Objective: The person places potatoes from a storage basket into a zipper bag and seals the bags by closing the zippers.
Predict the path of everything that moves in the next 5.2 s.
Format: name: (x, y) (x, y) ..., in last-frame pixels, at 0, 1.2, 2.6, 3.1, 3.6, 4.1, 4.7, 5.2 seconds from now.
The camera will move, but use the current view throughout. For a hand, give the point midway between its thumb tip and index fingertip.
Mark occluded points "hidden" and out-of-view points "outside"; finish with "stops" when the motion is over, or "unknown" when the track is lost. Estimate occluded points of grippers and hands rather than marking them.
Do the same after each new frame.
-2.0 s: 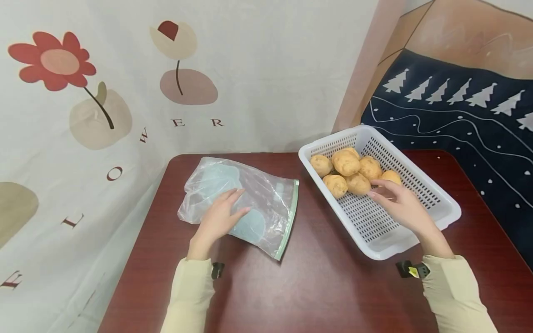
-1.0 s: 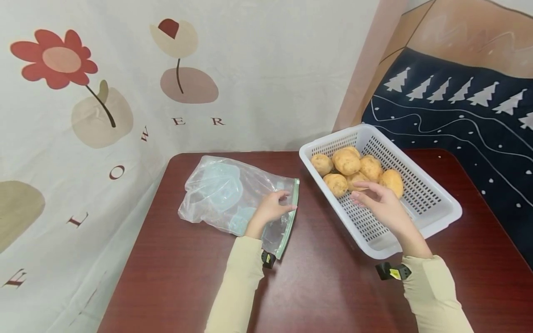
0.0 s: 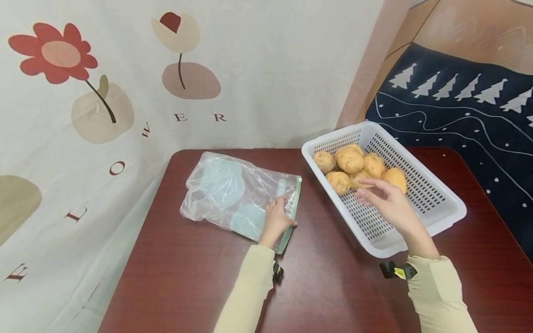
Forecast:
left hand: (285, 210) (279, 213) (282, 218) (281, 220) (281, 220) (280, 221) (277, 219) (274, 210)

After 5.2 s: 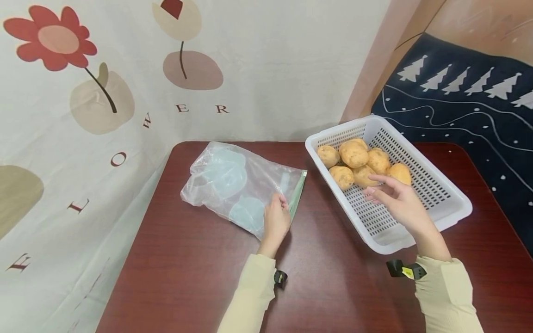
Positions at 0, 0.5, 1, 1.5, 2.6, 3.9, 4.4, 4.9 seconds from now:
clear zipper bag with green seal: (243, 188) (245, 185) (259, 184) (275, 183) (276, 181) (283, 175) (284, 177) (286, 178)
left hand: (277, 205) (272, 184) (277, 179) (285, 175) (291, 175) (264, 175) (267, 181) (262, 183)
right hand: (362, 183) (361, 181) (356, 175) (327, 170) (320, 169) (336, 162) (334, 162) (339, 163)

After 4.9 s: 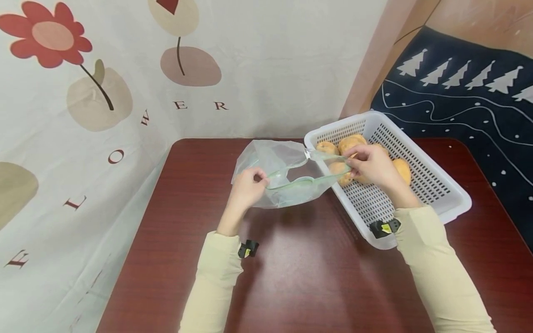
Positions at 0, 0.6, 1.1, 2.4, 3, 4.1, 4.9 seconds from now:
clear zipper bag with green seal: (285, 175) (286, 172) (273, 175) (254, 181) stops
right hand: (338, 160) (338, 162) (316, 166) (323, 157) (340, 144) (379, 146) (398, 155)

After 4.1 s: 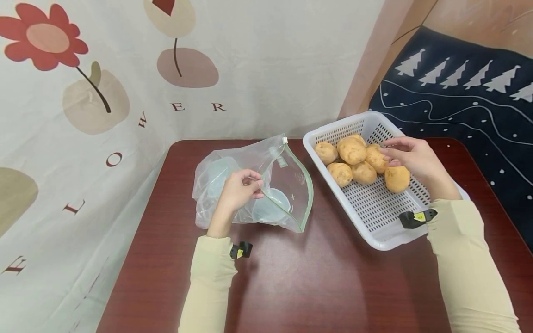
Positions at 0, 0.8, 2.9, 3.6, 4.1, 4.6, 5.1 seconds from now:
oblong yellow potato: (397, 178) (397, 178) hidden (388, 178) (388, 178) (388, 178) (388, 169)
right hand: (377, 146) (397, 155) unknown

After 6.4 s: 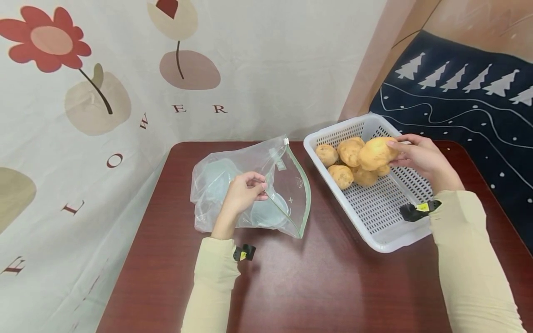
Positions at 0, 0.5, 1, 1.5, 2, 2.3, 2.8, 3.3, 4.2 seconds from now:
oblong yellow potato: (378, 154) (359, 153) (336, 159) (312, 174) (302, 184) (299, 184) (297, 186) (295, 186) (268, 205)
right hand: (382, 141) (363, 141) (338, 146) (315, 161) (302, 172) (298, 173) (294, 176) (292, 177) (288, 186)

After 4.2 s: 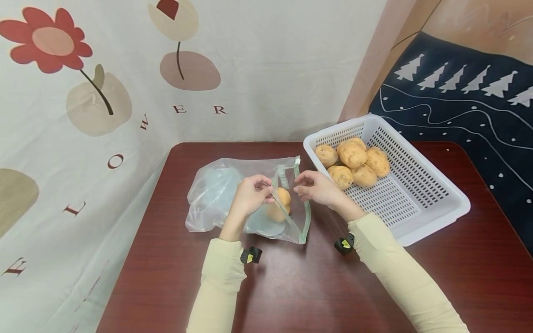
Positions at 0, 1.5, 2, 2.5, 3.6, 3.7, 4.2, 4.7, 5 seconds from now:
right hand: (288, 187) (317, 155) (334, 150) (353, 154) (361, 157) (360, 156) (354, 154) stops

